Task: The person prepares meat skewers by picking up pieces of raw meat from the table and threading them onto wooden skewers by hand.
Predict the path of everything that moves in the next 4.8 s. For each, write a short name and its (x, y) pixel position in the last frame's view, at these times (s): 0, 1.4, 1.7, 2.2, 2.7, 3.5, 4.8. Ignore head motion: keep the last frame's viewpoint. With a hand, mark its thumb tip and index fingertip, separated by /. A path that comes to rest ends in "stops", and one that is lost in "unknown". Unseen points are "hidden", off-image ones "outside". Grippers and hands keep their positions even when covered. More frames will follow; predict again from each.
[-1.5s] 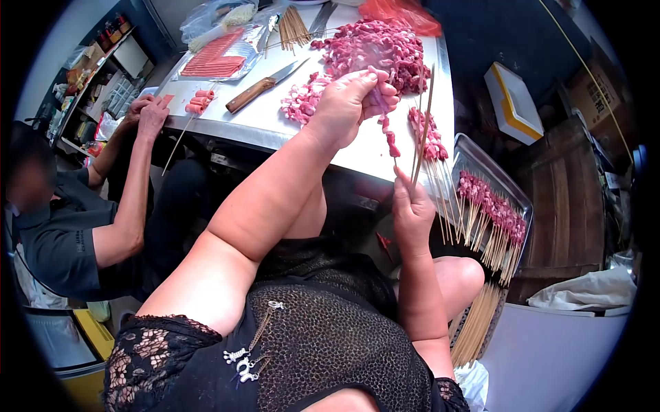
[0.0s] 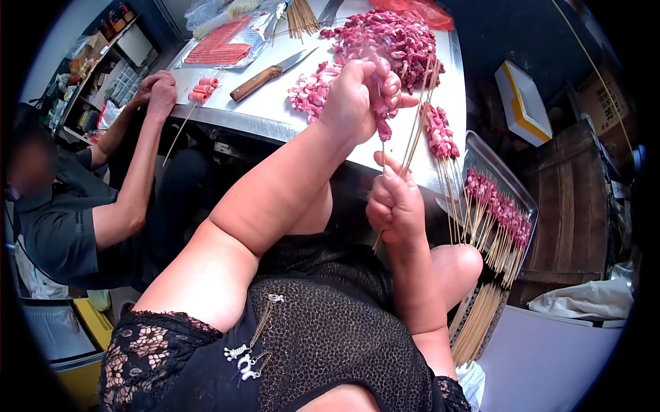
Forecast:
wooden skewer with meat pieces: (384, 132) (388, 117) (382, 128) (397, 125) (392, 139) (401, 131) (408, 142)
bunch of bare wooden skewers: (416, 129) (431, 116) (411, 112) (436, 122) (423, 127) (445, 134) (457, 155)
left hand: (373, 66)/(380, 72) (378, 65)/(393, 71) (381, 60)/(393, 74) (364, 54)/(402, 76) (395, 74)/(409, 91) (395, 73)/(407, 84) (394, 83)/(408, 100)
right hand: (389, 169)/(376, 155) (396, 161)/(389, 146) (388, 170)/(387, 152) (403, 167)/(398, 151) (392, 175)/(386, 160) (406, 180)/(402, 166) (409, 196)/(407, 183)

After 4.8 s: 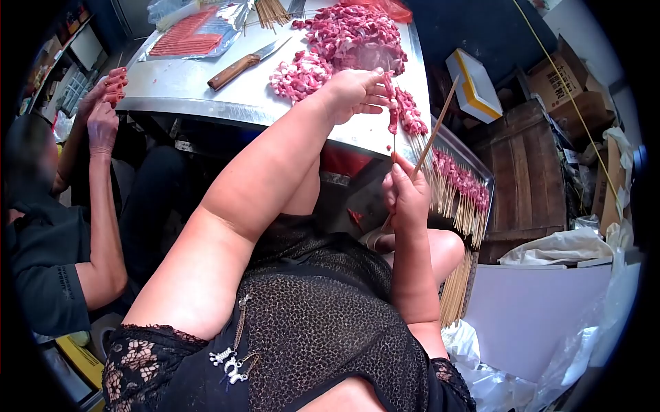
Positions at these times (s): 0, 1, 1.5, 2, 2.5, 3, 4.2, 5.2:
wooden skewer with meat pieces: (393, 121) (393, 122) (408, 126) (408, 131) (389, 129) hidden (389, 130) (384, 128)
bunch of bare wooden skewers: (435, 130) (434, 136) (449, 139) (449, 143) (433, 134) hidden (432, 141) (424, 140)
left hand: (380, 71)/(390, 85) (375, 62)/(382, 65) (351, 81)/(346, 78) (374, 80)/(369, 82) (359, 63)/(363, 52) (362, 70)/(365, 64) (326, 102)/(327, 99) (341, 97)/(344, 92)
right hand: (397, 167)/(393, 156) (398, 168)/(395, 154) (409, 173)/(406, 162) (411, 177)/(407, 165) (397, 179)/(393, 167) unknown

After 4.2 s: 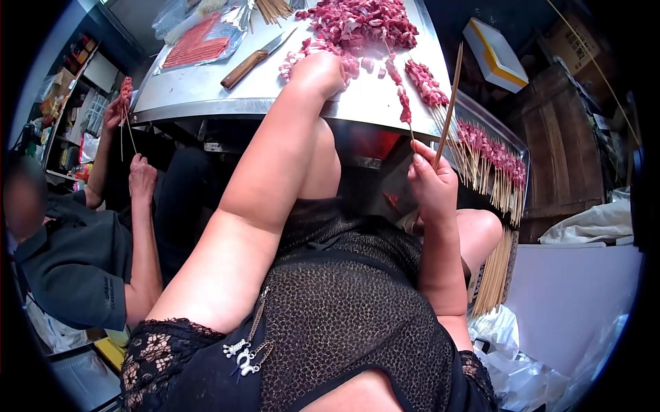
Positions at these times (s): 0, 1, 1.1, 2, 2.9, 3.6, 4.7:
wooden skewer with meat pieces: (403, 102) (398, 100) (399, 100) (401, 100) (393, 103) (392, 99) (438, 81)
bunch of bare wooden skewers: (450, 108) (441, 108) (444, 107) (449, 108) (437, 103) (435, 98) (478, 76)
left hand: (337, 84)/(338, 80) (352, 76)/(355, 71) (354, 77)/(355, 71) (364, 39)/(373, 45) (365, 36)/(378, 41) (377, 46)/(392, 52) (341, 23)/(356, 28)
right hand: (417, 158)/(413, 144) (413, 153)/(408, 142) (413, 156)/(409, 143) (415, 156)/(413, 143) (412, 159)/(410, 146) (405, 147)/(398, 135) (455, 141)/(452, 127)

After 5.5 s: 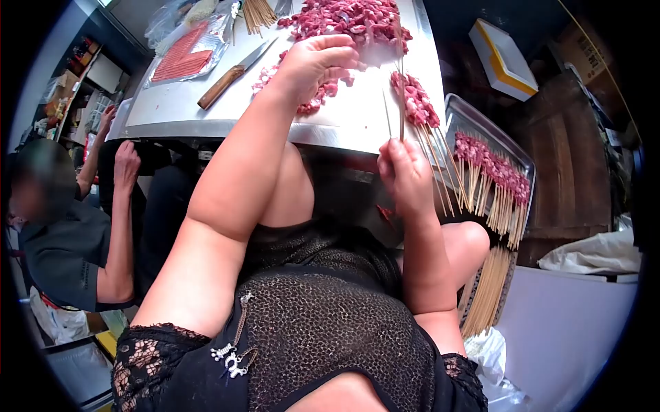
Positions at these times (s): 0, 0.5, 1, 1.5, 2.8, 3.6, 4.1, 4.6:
wooden skewer with meat pieces: (388, 115) (365, 90) (369, 92) (385, 89) (365, 102) (370, 99) (388, 97) (399, 98)
bunch of bare wooden skewers: (401, 93) (398, 87) (401, 88) (419, 85) (398, 94) (402, 93) (419, 92) (434, 98)
red meat piece: hidden hidden hidden (384, 93) (365, 102) (369, 97) (389, 97) (399, 101)
left hand: (350, 50)/(354, 46) (333, 33)/(350, 34) (342, 40)/(358, 42) (378, 68)/(393, 72) (336, 41)/(340, 34) (345, 40)/(345, 30) (391, 79)/(386, 67) (367, 24)/(355, 20)
right hand: (395, 141)/(381, 151) (389, 147)/(385, 135) (393, 148)/(389, 135) (397, 145)/(393, 133) (386, 155)/(380, 142) (389, 152)/(385, 139) (394, 147)/(390, 134) (407, 153)/(402, 139)

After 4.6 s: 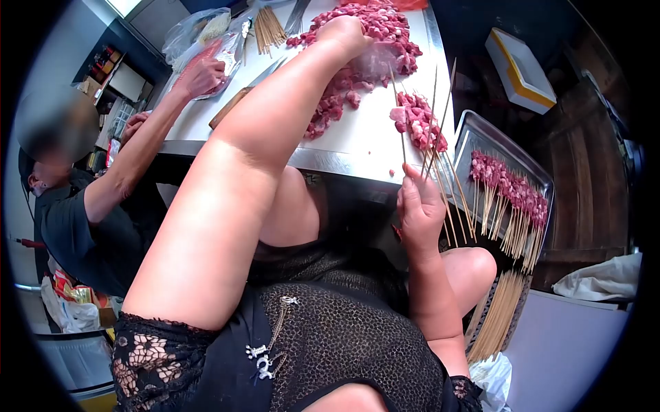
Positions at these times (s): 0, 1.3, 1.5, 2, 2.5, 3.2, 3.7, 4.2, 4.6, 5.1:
wooden skewer with meat pieces: (400, 124) (372, 133) (373, 131) (372, 130) (374, 133) (373, 122) (407, 122) (396, 134) (392, 134) (388, 133)
bunch of bare wooden skewers: (437, 122) (405, 122) (406, 121) (406, 118) (406, 120) (407, 109) (443, 117) (431, 126) (426, 126) (423, 125)
red meat piece: (400, 127) (378, 138) (378, 134) (375, 130) (375, 132) hidden hidden (398, 149) (395, 152) (392, 151)
pale pink fatty meat piece: (398, 114) (370, 126) (371, 122) (367, 118) (369, 121) hidden hidden (396, 137) (393, 140) (389, 140)
left hand: (371, 42)/(360, 38) (343, 68)/(357, 72) (344, 71)/(360, 72) (337, 70)/(355, 68) (343, 77)/(361, 77) (371, 104)/(381, 106) (350, 73)/(347, 69) (350, 84)/(352, 69) (340, 79)/(343, 63) (346, 108)/(339, 101)
right hand: (407, 182)/(403, 166) (398, 190)/(393, 176) (397, 187)/(395, 173) (397, 184)/(393, 171) (396, 187)/(393, 172) (383, 172)/(378, 159) (410, 170)/(405, 156) (401, 177)/(396, 164) stops

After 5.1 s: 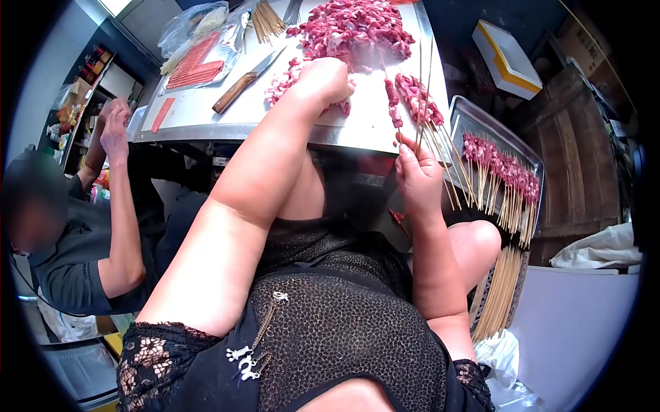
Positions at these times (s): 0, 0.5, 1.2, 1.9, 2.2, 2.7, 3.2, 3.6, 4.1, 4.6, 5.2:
wooden skewer with meat pieces: (393, 106) (377, 106) (371, 108) (374, 106) (376, 101) (381, 95) (377, 102) (376, 102) (365, 98) (394, 92) hidden
bunch of bare wooden skewers: (424, 98) (406, 102) (399, 100) (403, 101) (402, 95) (411, 85) (406, 91) (406, 91) (394, 93) (417, 94) (390, 94)
red meat piece: (397, 123) (384, 127) (381, 129) (382, 126) (385, 121) (390, 117) (388, 124) (385, 122) (366, 99) hidden hidden
pale pink fatty meat piece: (394, 112) (380, 116) (375, 119) (378, 116) (380, 111) (385, 107) (382, 114) (380, 112) (360, 91) hidden hidden
left hand: (350, 87)/(343, 82) (348, 56)/(357, 58) (346, 50)/(360, 52) (340, 48)/(358, 50) (345, 50)/(363, 51) (342, 44)/(365, 50) (346, 48)/(356, 48) (354, 52)/(370, 50) (344, 44)/(364, 50) (357, 42)/(359, 43) (351, 92)/(348, 87)
right hand: (402, 147)/(397, 136) (393, 151)/(386, 140) (390, 153)/(383, 143) (391, 151)/(387, 140) (396, 144)/(393, 132) (398, 142)/(395, 130) (397, 148)/(394, 137) (393, 147)/(388, 135) (387, 145)/(382, 132) (421, 148)/(420, 132) (393, 143)/(377, 143)

